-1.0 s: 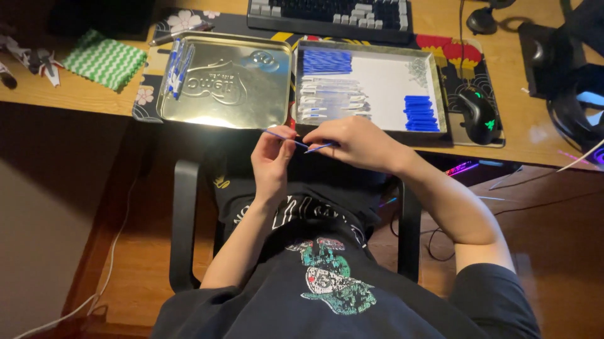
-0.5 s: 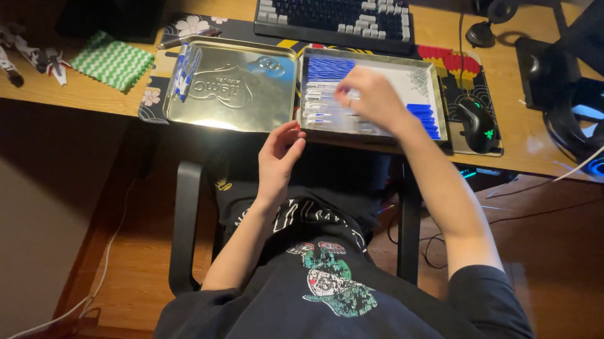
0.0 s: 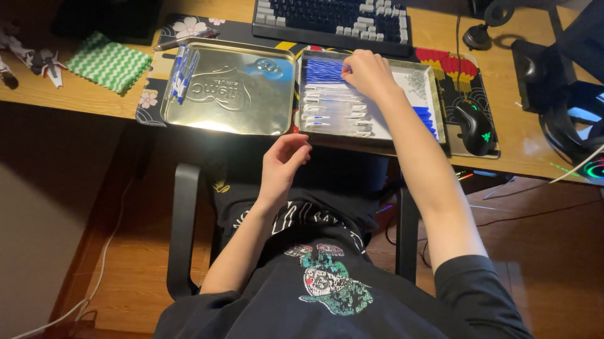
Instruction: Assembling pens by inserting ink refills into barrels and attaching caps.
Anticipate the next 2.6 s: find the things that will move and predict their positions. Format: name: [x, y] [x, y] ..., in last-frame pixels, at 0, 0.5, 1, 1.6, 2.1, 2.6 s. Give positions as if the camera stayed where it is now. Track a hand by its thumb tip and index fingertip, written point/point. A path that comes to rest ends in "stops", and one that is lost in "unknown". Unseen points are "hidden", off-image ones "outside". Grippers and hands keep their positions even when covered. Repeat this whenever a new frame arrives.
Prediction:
thin blue ink refill: hidden hidden hidden [442, 151] [422, 157] [374, 167]
clear pen with blue cap: [188, 75] [188, 75] [188, 75] [198, 75] [207, 94] [320, 157]
left hand: [308, 148]/[307, 139] [300, 142]/[301, 134] [218, 105]/[208, 104] [200, 102]/[191, 101] [209, 89]/[206, 90] [316, 151]/[316, 155]
right hand: [346, 73]/[348, 77] [344, 71]/[349, 72] [407, 106]/[398, 112] [427, 141]/[415, 145] [422, 142]/[396, 142] [367, 163]/[349, 166]

